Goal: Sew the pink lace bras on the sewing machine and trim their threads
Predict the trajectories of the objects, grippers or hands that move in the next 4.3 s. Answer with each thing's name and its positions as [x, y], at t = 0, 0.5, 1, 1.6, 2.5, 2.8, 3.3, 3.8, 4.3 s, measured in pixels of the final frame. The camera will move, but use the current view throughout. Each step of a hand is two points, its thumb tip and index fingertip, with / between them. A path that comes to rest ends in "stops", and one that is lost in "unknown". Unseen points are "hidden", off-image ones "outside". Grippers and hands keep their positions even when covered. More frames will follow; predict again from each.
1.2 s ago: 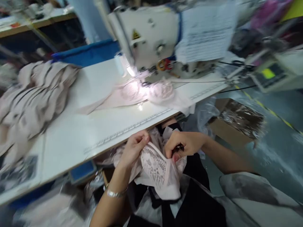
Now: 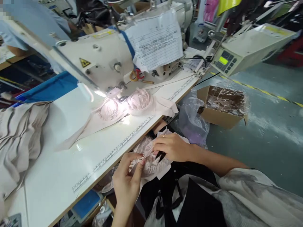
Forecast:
pink lace bra: [151, 163] [140, 164] [139, 165] [132, 176] [141, 167] [144, 162] [146, 165] [146, 166] [143, 163]
black thread snips: [160, 155] [169, 141] [164, 137] [151, 155] [161, 142] [160, 142] [161, 141] [152, 146] [167, 152]
left hand: [142, 160]/[142, 160] [125, 165]/[123, 165] [124, 165]/[123, 167] [146, 168]/[146, 169] [144, 159]/[139, 168] [155, 157]/[149, 150] [153, 148]/[154, 149] [154, 149]/[155, 151] [142, 146]/[146, 146]
right hand: [155, 150]/[155, 155] [160, 145]/[162, 146] [155, 139]/[154, 141] [144, 165]/[148, 166] [151, 149]/[160, 147] [150, 152]/[155, 145] [154, 138]/[158, 146] [145, 152]/[151, 145] [160, 156]/[157, 154]

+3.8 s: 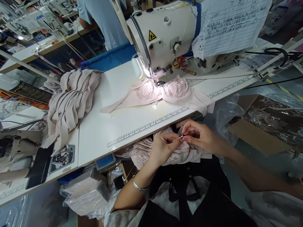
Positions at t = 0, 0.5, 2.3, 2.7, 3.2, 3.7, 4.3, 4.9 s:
pink lace bra: [179, 151] [172, 148] [160, 154] [165, 150] [155, 149] stops
black thread snips: [187, 136] [194, 148] [187, 138] [188, 136] [168, 84] [171, 89] [168, 92] [169, 87]
left hand: [188, 139]/[185, 142] [177, 132]/[178, 134] [147, 156]/[145, 162] [160, 144]/[159, 145] [152, 97]/[156, 100] [152, 96]/[156, 97] [151, 92]/[155, 93] [162, 98]/[157, 95]
right hand: [180, 139]/[184, 135] [187, 149]/[183, 146] [180, 139]/[189, 144] [187, 129]/[186, 133] [168, 85]/[166, 83] [170, 86]/[161, 89] [171, 88]/[159, 90] [167, 87]/[168, 90]

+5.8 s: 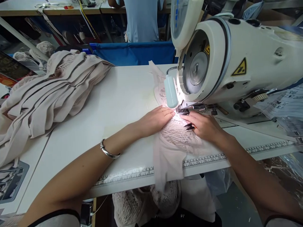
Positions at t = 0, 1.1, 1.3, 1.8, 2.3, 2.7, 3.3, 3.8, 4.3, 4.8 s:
pink lace bra: [173, 123] [170, 124] [167, 124] [163, 106] [161, 108] [163, 109] [166, 116] [163, 113] [158, 112] [155, 110]
black thread snips: [190, 127] [190, 128] [189, 130] [191, 129] [193, 128] [196, 131] [197, 125] [195, 130] stops
left hand: [168, 118]/[175, 115] [173, 117]/[174, 120] [173, 120]/[172, 123] [173, 123]/[178, 125] [174, 122]/[172, 125] [175, 125]/[176, 124] [175, 126]/[177, 126] [174, 123]/[177, 124] [173, 122]/[172, 125] [175, 129]/[172, 117]
right hand: [195, 122]/[180, 117] [193, 121]/[178, 121] [192, 125]/[178, 123] unknown

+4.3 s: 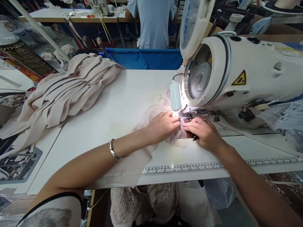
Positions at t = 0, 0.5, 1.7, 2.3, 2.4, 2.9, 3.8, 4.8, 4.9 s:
pink lace bra: [162, 113] [160, 112] [160, 109] [159, 100] [164, 97] [157, 100] stops
pink lace bra: [149, 203] [149, 203] [149, 203] [149, 203] [149, 203] [149, 203] [169, 156] [167, 151] [166, 152]
black thread snips: [195, 137] [196, 137] [198, 134] [195, 132] [199, 134] [195, 144] [183, 168] [175, 156] [180, 156]
left hand: [176, 125]/[174, 128] [177, 132]/[175, 121] [174, 125]/[180, 125] [171, 118]/[174, 117] [164, 113]/[161, 101] [35, 82]/[32, 73] [151, 161]/[147, 165] [166, 166]/[171, 167] [152, 153]/[165, 154]
right hand: [190, 128]/[183, 130] [193, 127]/[184, 129] [199, 128]/[185, 129] stops

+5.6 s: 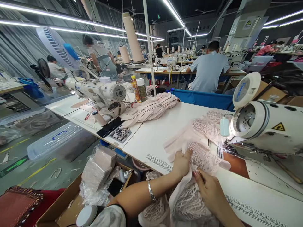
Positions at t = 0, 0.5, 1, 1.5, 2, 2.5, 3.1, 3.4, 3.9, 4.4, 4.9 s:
pink lace bra: [195, 173] [207, 169] [245, 191] [236, 194] [237, 196] [236, 195] [237, 196] [231, 188] [224, 177] [228, 178] [228, 176]
black thread snips: [201, 177] [224, 182] [258, 177] [234, 161] [227, 161] [225, 162] [232, 163] [229, 163] [232, 161] [241, 175] [235, 168]
right hand: [195, 170]/[196, 182] [215, 178]/[221, 191] [246, 175]/[262, 188] [228, 158]/[234, 164] [232, 157]/[227, 159] [232, 160]/[224, 153] [235, 163]/[230, 158] [238, 164]/[225, 155] [232, 159]/[229, 160] [243, 174]/[231, 158] [243, 170]/[225, 155]

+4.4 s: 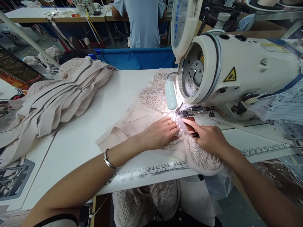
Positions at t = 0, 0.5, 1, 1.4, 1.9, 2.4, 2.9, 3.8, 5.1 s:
pink lace bra: [153, 99] [153, 99] [153, 99] [153, 99] [153, 99] [153, 99] [153, 99] [122, 89] outside
pink lace bra: [186, 144] [185, 142] [185, 138] [187, 135] [187, 136] [188, 135] [185, 131] [181, 136] [181, 136]
black thread snips: [194, 134] [189, 130] [191, 128] [191, 127] [193, 132] [195, 130] [192, 126] [182, 148] hidden
left hand: [178, 135]/[180, 133] [181, 138]/[177, 131] [181, 136]/[178, 126] [181, 136]/[179, 125] [181, 137]/[179, 127] [182, 137]/[178, 127] [180, 133]/[177, 123] [90, 60]/[110, 60] [94, 192]/[125, 153]
right hand: [195, 132]/[184, 122] [195, 129]/[180, 121] [194, 126]/[179, 121] [196, 121]/[182, 119] [200, 131]/[181, 124] [197, 126]/[183, 122] [192, 124]/[180, 120] [172, 144]/[171, 153] [141, 156]/[156, 161]

